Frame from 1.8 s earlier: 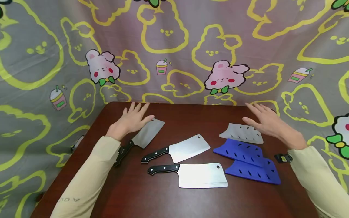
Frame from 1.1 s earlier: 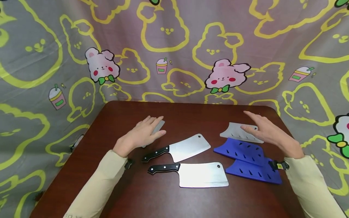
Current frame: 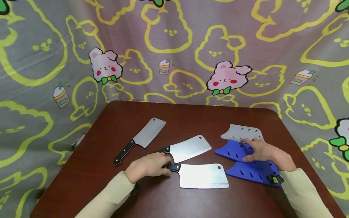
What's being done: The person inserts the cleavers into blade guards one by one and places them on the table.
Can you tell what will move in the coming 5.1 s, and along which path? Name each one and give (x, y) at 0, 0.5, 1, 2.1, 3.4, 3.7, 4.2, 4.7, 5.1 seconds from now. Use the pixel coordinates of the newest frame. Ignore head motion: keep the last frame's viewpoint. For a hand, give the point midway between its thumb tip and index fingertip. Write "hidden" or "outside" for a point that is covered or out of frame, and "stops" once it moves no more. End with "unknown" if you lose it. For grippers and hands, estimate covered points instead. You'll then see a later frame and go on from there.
steel cleaver with black handle: (192, 174) (192, 174) (193, 171) (192, 141) (174, 115) (177, 116) (178, 113) (180, 115) (183, 122)
blue blade guard: (242, 152) (241, 151) (242, 149) (251, 119) (248, 124) (250, 123) (253, 123) (255, 121) (259, 125)
left hand: (171, 170) (168, 171) (167, 167) (167, 139) (142, 123) (145, 122) (145, 121) (149, 122) (152, 128)
right hand: (242, 151) (245, 152) (249, 148) (262, 106) (267, 106) (269, 106) (273, 105) (276, 104) (281, 106)

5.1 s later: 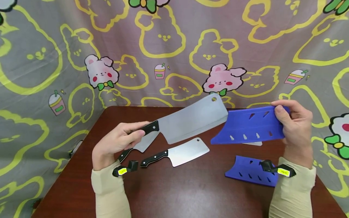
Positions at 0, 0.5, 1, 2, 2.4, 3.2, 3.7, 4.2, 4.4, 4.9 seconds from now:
steel cleaver with black handle: (178, 125) (182, 135) (179, 138) (190, 129) (186, 131) (181, 128) (175, 123) (163, 121) (163, 122) (169, 129)
blue blade guard: (253, 125) (254, 128) (249, 131) (212, 128) (206, 130) (198, 126) (188, 121) (171, 117) (172, 117) (176, 121)
left hand: (148, 132) (151, 137) (151, 138) (169, 130) (163, 132) (160, 127) (156, 125) (151, 124) (152, 126) (161, 133)
right hand: (274, 106) (274, 109) (265, 109) (227, 109) (221, 112) (210, 115) (211, 128) (215, 135) (218, 143) (237, 155)

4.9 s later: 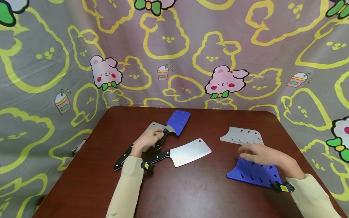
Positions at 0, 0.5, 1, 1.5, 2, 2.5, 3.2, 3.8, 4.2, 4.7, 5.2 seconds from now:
steel cleaver with black handle: (180, 154) (180, 154) (180, 154) (180, 155) (180, 161) (181, 145) (182, 116) (181, 111) (180, 111) (182, 112) (183, 113)
blue blade guard: (255, 173) (255, 173) (255, 173) (252, 173) (246, 153) (256, 133) (256, 122) (250, 120) (243, 121) (252, 117) (250, 116)
left hand: (163, 133) (162, 141) (157, 157) (155, 162) (154, 156) (149, 147) (153, 128) (153, 124) (153, 124) (155, 124) (156, 125)
right hand: (239, 156) (254, 166) (259, 171) (258, 169) (257, 150) (267, 124) (274, 109) (274, 106) (265, 106) (274, 103) (272, 103)

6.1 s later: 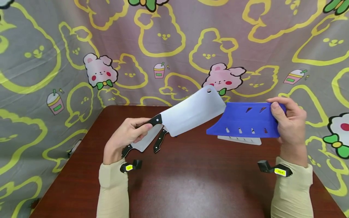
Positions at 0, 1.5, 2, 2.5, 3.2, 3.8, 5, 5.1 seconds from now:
steel cleaver with black handle: (179, 118) (196, 135) (202, 133) (203, 134) (195, 146) (199, 155) (199, 162) (199, 162)
blue blade guard: (249, 119) (237, 129) (226, 131) (226, 132) (213, 147) (214, 156) (215, 163) (215, 163)
left hand: (152, 128) (169, 139) (176, 138) (178, 139) (175, 150) (179, 157) (134, 149) (131, 150)
right hand: (271, 102) (251, 109) (240, 110) (240, 112) (220, 139) (220, 149) (244, 135) (245, 135)

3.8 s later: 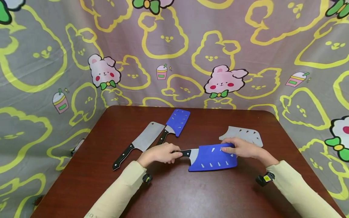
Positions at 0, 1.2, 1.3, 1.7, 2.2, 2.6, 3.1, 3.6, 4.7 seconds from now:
steel cleaver with black handle: (200, 156) (201, 163) stops
steel cleaver with black handle: (141, 142) (141, 142) (141, 142) (140, 143) (140, 143) (136, 135) (145, 124) (165, 121) (170, 119)
translucent white blade guard: (243, 134) (243, 134) (243, 134) (244, 138) (246, 141) (247, 139) (247, 128) (250, 118) (236, 117)
left hand: (180, 157) (136, 148) (134, 150) (128, 152) (126, 153) (123, 147) (134, 135) (147, 132) (150, 131)
right hand: (221, 150) (245, 136) (246, 136) (247, 136) (249, 139) (252, 137) (249, 125) (257, 109) (253, 104)

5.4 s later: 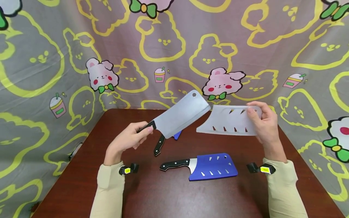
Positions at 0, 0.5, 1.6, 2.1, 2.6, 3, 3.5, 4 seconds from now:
steel cleaver with black handle: (169, 122) (170, 122) (182, 144) (183, 143) (194, 143) (196, 143) (196, 144) (179, 152)
translucent white blade guard: (231, 120) (231, 119) (242, 130) (236, 130) (213, 138) (215, 138) (215, 139) (197, 149)
left hand: (149, 135) (150, 135) (161, 154) (162, 150) (177, 151) (178, 152) (177, 150) (161, 157)
right hand: (247, 107) (247, 106) (252, 113) (248, 112) (223, 119) (224, 119) (225, 121) (219, 137)

